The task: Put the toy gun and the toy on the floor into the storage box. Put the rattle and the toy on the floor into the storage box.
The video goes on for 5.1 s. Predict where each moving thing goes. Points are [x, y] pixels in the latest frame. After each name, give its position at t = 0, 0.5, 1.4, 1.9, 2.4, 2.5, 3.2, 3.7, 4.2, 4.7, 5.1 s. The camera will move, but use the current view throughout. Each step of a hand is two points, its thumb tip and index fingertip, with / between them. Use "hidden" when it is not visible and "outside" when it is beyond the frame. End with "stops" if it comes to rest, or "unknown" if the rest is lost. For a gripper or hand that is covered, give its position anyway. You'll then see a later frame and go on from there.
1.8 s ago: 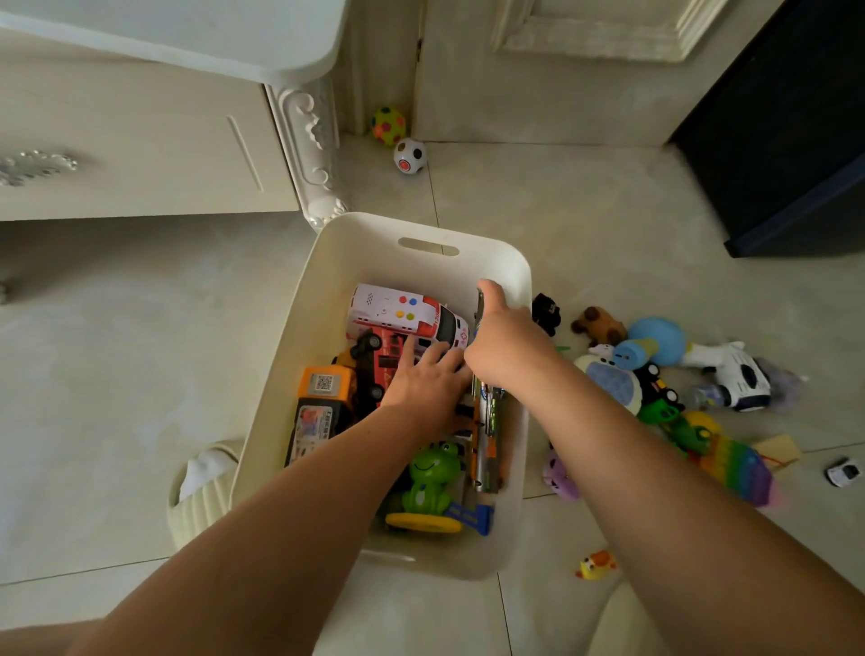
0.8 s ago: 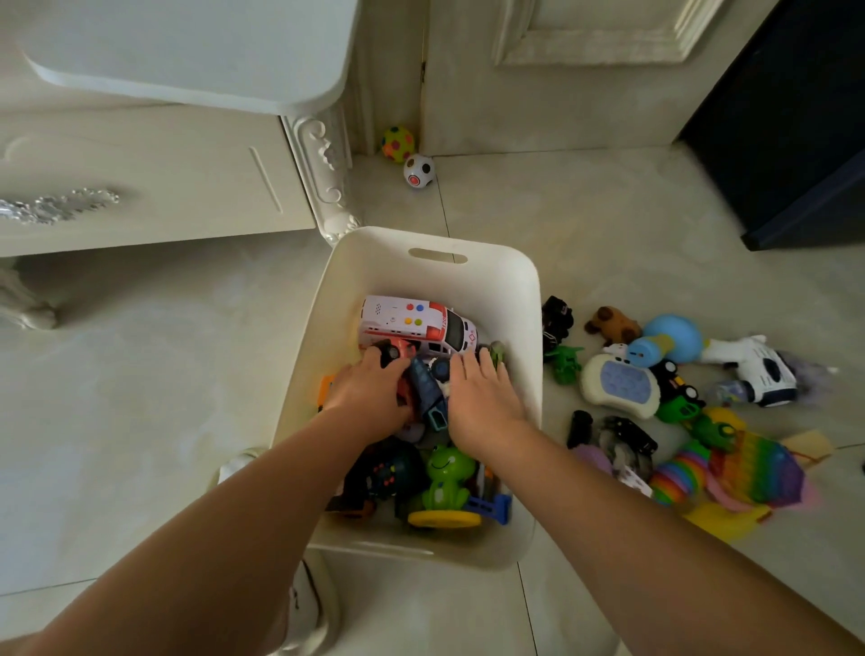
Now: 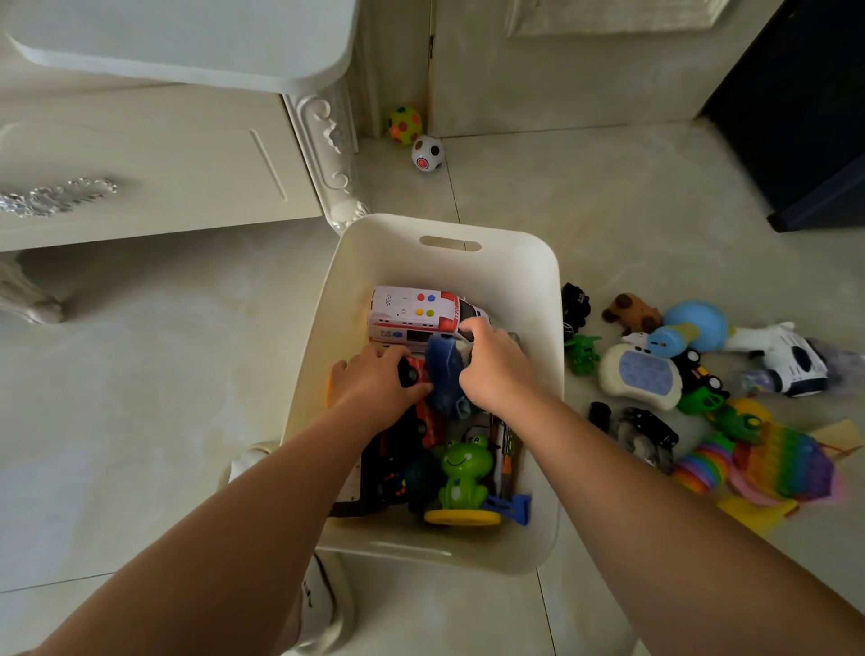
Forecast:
blue toy truck: [447, 379] [448, 377] [461, 406] [465, 399] stops
cream and blue pop-it game console: [641, 375] [641, 375] [641, 375] [642, 374] [644, 373] [641, 375] [646, 391] [670, 308] [449, 222] [361, 291] [375, 298]
yellow and blue duck rattle: [689, 329] [689, 329] [689, 329] [689, 329] [689, 329] [689, 329] [689, 329] [696, 324] [569, 212] [484, 290] [478, 321]
left hand: [430, 382]/[406, 352] [399, 383]/[418, 352] [434, 383]/[417, 357] [596, 287]/[612, 275] [617, 362]/[607, 349] [610, 364]/[599, 357] [655, 364]/[631, 366] [676, 271]/[661, 274] [420, 198]/[443, 210] [333, 264]/[344, 272] [358, 273]/[347, 274]
right hand: [473, 367]/[462, 328] [448, 364]/[449, 358] [475, 375]/[467, 345] [638, 307]/[618, 284] [675, 382]/[663, 397] [664, 376]/[658, 397] [696, 367]/[665, 371] [680, 319]/[656, 320] [632, 270]/[588, 276] [457, 311]/[484, 285] [403, 369]/[419, 319]

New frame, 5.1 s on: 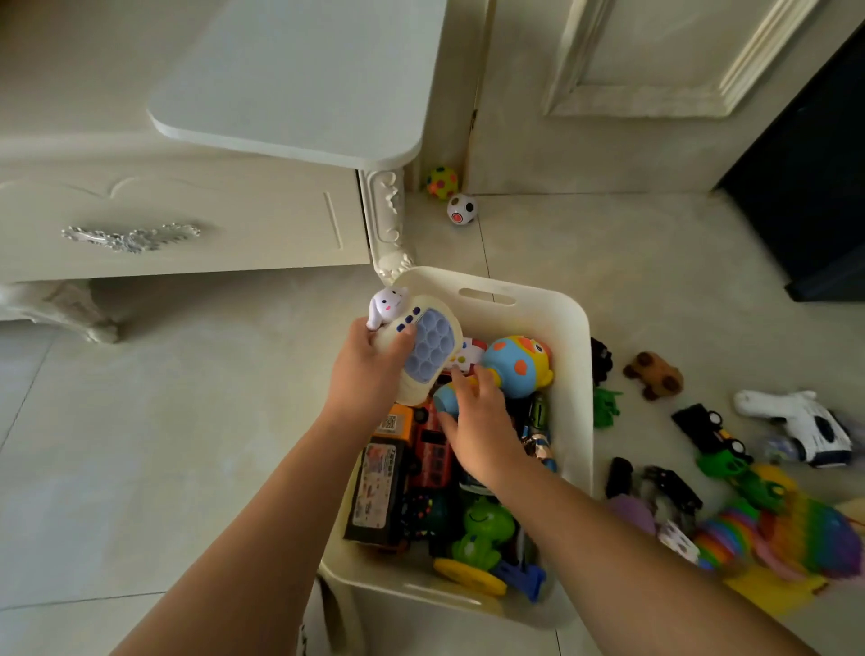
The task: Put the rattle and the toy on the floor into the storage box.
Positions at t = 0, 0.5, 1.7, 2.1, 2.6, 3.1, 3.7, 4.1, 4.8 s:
cream and blue pop-it game console: [422, 345] [433, 345] [444, 367] stops
green and black toy truck: [712, 441] [712, 441] [712, 441] [706, 437] [674, 405] [666, 446] [664, 392] [719, 407] [605, 339]
yellow and green ball rattle: [766, 486] [766, 486] [766, 486] [766, 486] [766, 486] [751, 473] [701, 435] [742, 458] [644, 402]
rainbow slug toy: [726, 537] [726, 537] [726, 537] [726, 537] [726, 537] [726, 537] [726, 537] [739, 544] [764, 427]
left hand: [410, 322]/[398, 321] [427, 337]/[415, 329] [721, 442]/[732, 414] [698, 461]/[690, 435] [701, 400]/[679, 403] [692, 445]/[667, 440] [682, 375]/[696, 404] [741, 395]/[738, 414] [588, 319]/[622, 349]
right hand: [436, 411]/[453, 365] [504, 362]/[499, 329] [771, 481]/[761, 457] [708, 465]/[734, 425] [710, 416]/[689, 413] [738, 481]/[741, 458] [712, 427]/[695, 414] [716, 514]/[727, 490] [703, 365]/[668, 379]

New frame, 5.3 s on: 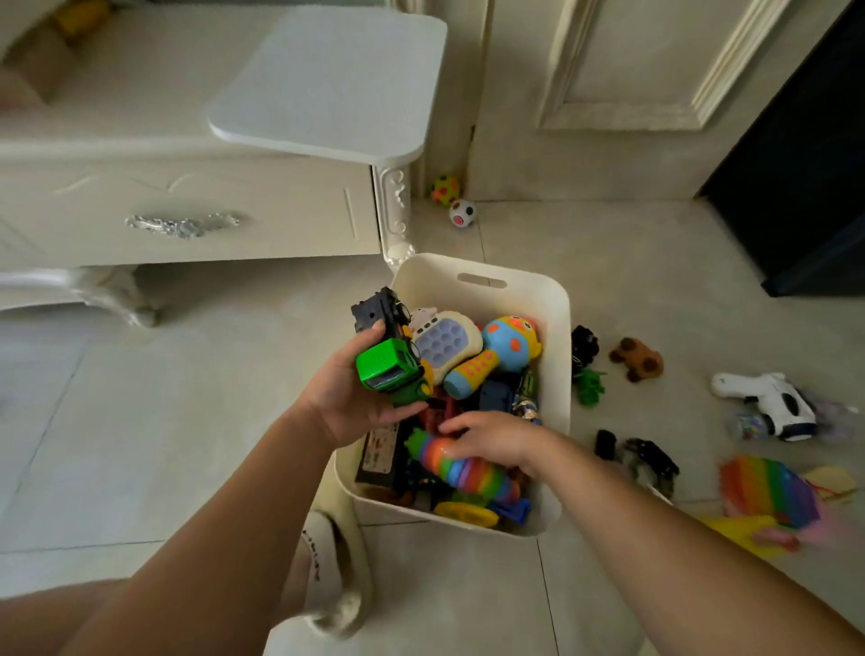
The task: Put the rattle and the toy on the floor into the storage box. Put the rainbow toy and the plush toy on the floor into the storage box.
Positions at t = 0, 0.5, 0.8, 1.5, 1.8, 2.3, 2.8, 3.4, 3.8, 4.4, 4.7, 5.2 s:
green and black toy truck: [387, 346] [403, 358] [417, 376] [443, 414] [432, 422] [436, 421] [432, 426] stops
yellow and green ball rattle: [411, 391] [418, 403] [439, 418] [481, 428] [474, 430] [471, 440] stops
rainbow slug toy: [464, 469] [424, 492] [453, 485] stops
yellow rubber chicken: [743, 534] [743, 534] [743, 534] [743, 534] [743, 534] [743, 534] [743, 534] [703, 542] [719, 524] [682, 421] [687, 414] [704, 377]
rainbow octagon pop-it: [769, 491] [769, 491] [769, 491] [769, 491] [769, 491] [769, 491] [769, 491] [769, 491] [769, 491] [769, 491] [750, 485] [744, 415]
flat pink silicone toy: [818, 527] [818, 527] [818, 527] [818, 527] [818, 527] [818, 527] [818, 527] [818, 527] [818, 527] [818, 527] [742, 538] [721, 469]
left hand: [389, 328]/[421, 343] [409, 345]/[430, 358] [424, 363]/[447, 378] [454, 416]/[433, 377] [433, 424]/[433, 379] [446, 421]/[428, 380] [500, 367]/[485, 334] [706, 465]/[705, 460] [713, 494]/[701, 487] [686, 448]/[675, 450] [693, 443]/[678, 442] [718, 416]/[701, 408]
right hand: [440, 448]/[435, 427] [428, 467]/[434, 470] [439, 370]/[422, 376] [471, 412]/[482, 406] [462, 429]/[479, 410] [465, 441]/[493, 423] [503, 379]/[508, 370] [716, 515]/[749, 552] [726, 504]/[727, 524] [783, 495]/[833, 540] [752, 498]/[787, 519] [746, 429]/[760, 415]

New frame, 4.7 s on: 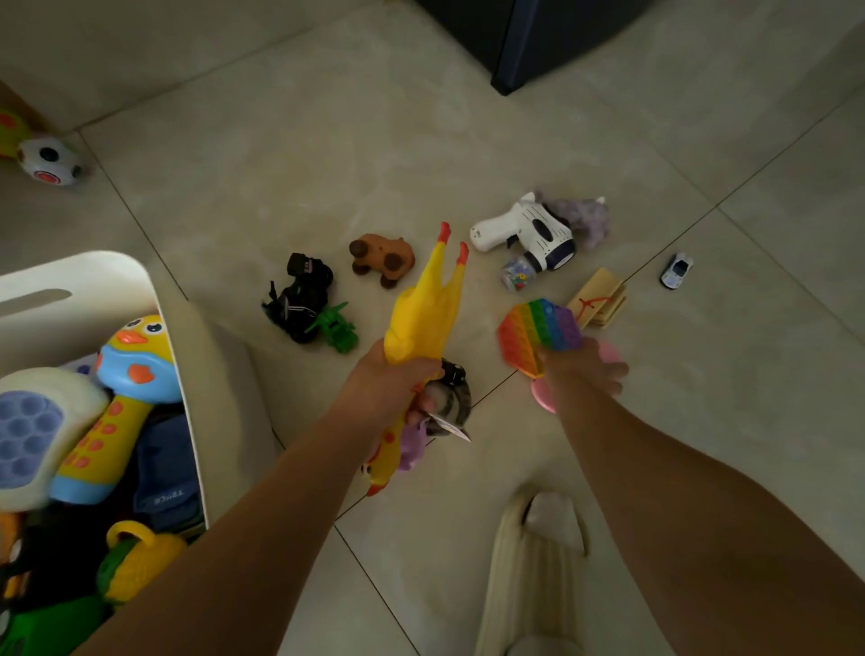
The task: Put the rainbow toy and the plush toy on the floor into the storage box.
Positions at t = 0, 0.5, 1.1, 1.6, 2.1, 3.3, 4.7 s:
yellow rubber chicken: [420, 329] [371, 306] outside outside outside stops
rainbow octagon pop-it: [539, 337] [477, 296] [82, 423] [138, 432] [117, 459] stops
flat pink silicone toy: [554, 387] [485, 380] [68, 573] [140, 419] [120, 566] [178, 475] [178, 475]
purple plush toy: [412, 442] [412, 442] [412, 442] [412, 442] [412, 442] [406, 439] outside
small white toy car with black underside: [379, 393] [379, 393] [379, 393] [379, 393] [379, 393] [388, 388] outside
clear ring toy with black car: [450, 395] [450, 395] [450, 395] [450, 395] [450, 395] [427, 385] [45, 316]
left hand: [434, 368]/[428, 365] [401, 359]/[392, 347] outside outside outside [403, 402]/[396, 387] outside
right hand: [543, 351]/[580, 351] [477, 319]/[493, 285] [66, 447]/[77, 397] [140, 472]/[138, 392] [73, 452]/[59, 393] [435, 399]/[436, 380] [74, 392]/[31, 349]

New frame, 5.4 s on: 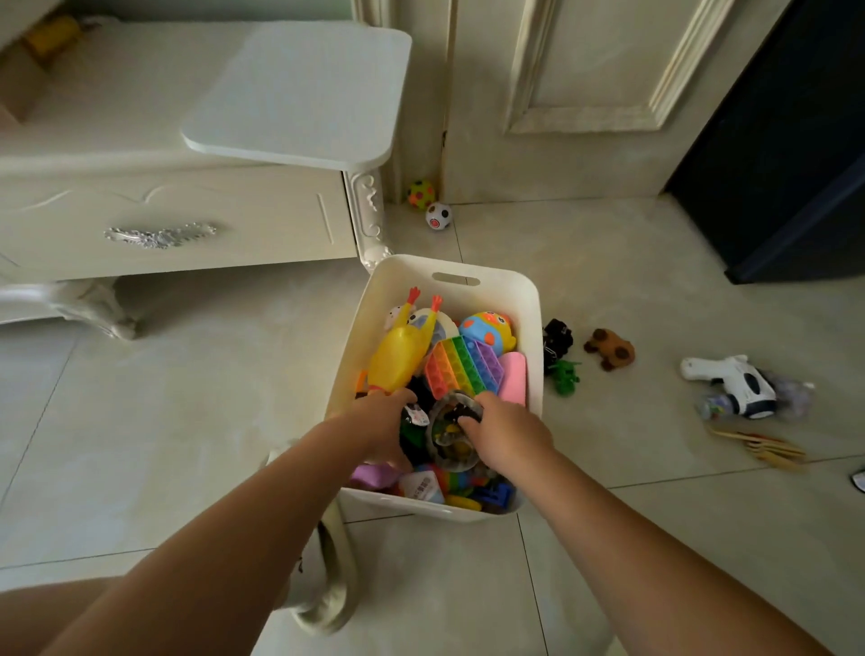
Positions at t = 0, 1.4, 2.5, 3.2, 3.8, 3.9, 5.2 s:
black toy motorcycle: [556, 341] [555, 337] [595, 337] [429, 293] [396, 299] [399, 297] [389, 299]
small green plastic toy: [564, 376] [571, 368] [611, 387] [513, 342] [471, 312] [477, 308] [442, 329]
brown plush animal: [610, 349] [610, 349] [615, 359] [500, 305] [457, 294] stops
left hand: [411, 470]/[415, 397] [561, 347]/[537, 324] [594, 347]/[587, 336] [437, 303]/[427, 290] [413, 305]/[392, 263] [409, 304]/[392, 262] [553, 315]/[561, 264]
right hand: [465, 419]/[479, 414] [550, 369]/[567, 361] [601, 358]/[604, 352] [489, 317]/[499, 288] [455, 306]/[468, 276] [463, 301]/[472, 281] [590, 328]/[573, 311]

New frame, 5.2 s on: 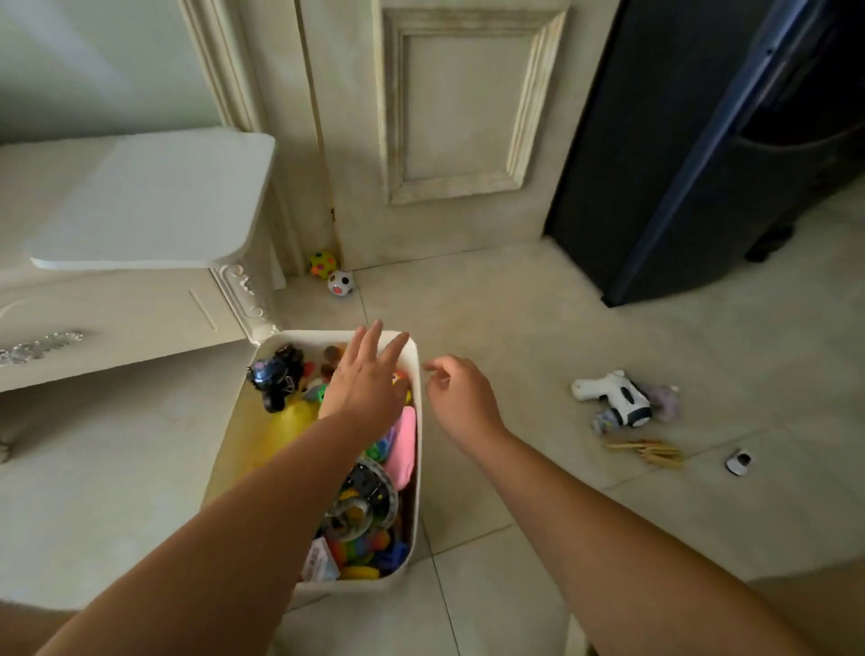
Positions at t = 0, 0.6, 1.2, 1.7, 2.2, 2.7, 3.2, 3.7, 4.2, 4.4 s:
white bubble gun: [619, 398] [619, 398] [609, 388] [558, 384] [548, 375] [427, 327] [323, 476] [340, 495] [344, 490] [346, 491]
wooden bamboo clapper: [649, 452] [649, 452] [649, 452] [675, 464] [600, 428] [486, 342] [390, 409] [378, 442] [350, 431] [347, 436]
left hand: [410, 371]/[411, 325] [562, 417]/[559, 385] [583, 400]/[557, 371] [560, 385]/[552, 394] [548, 374]/[538, 383] [423, 333]/[421, 346] [309, 452]/[299, 486] [315, 498]/[311, 481] [329, 490]/[268, 545] [331, 493]/[268, 536]
right hand: [443, 378]/[431, 364] [613, 412]/[621, 404] [605, 401]/[630, 391] [630, 410]/[630, 404] [598, 433]/[608, 432] [480, 334]/[468, 337] [353, 422]/[370, 419] [337, 464]/[373, 429] [354, 442]/[351, 418] [371, 438]/[345, 427]

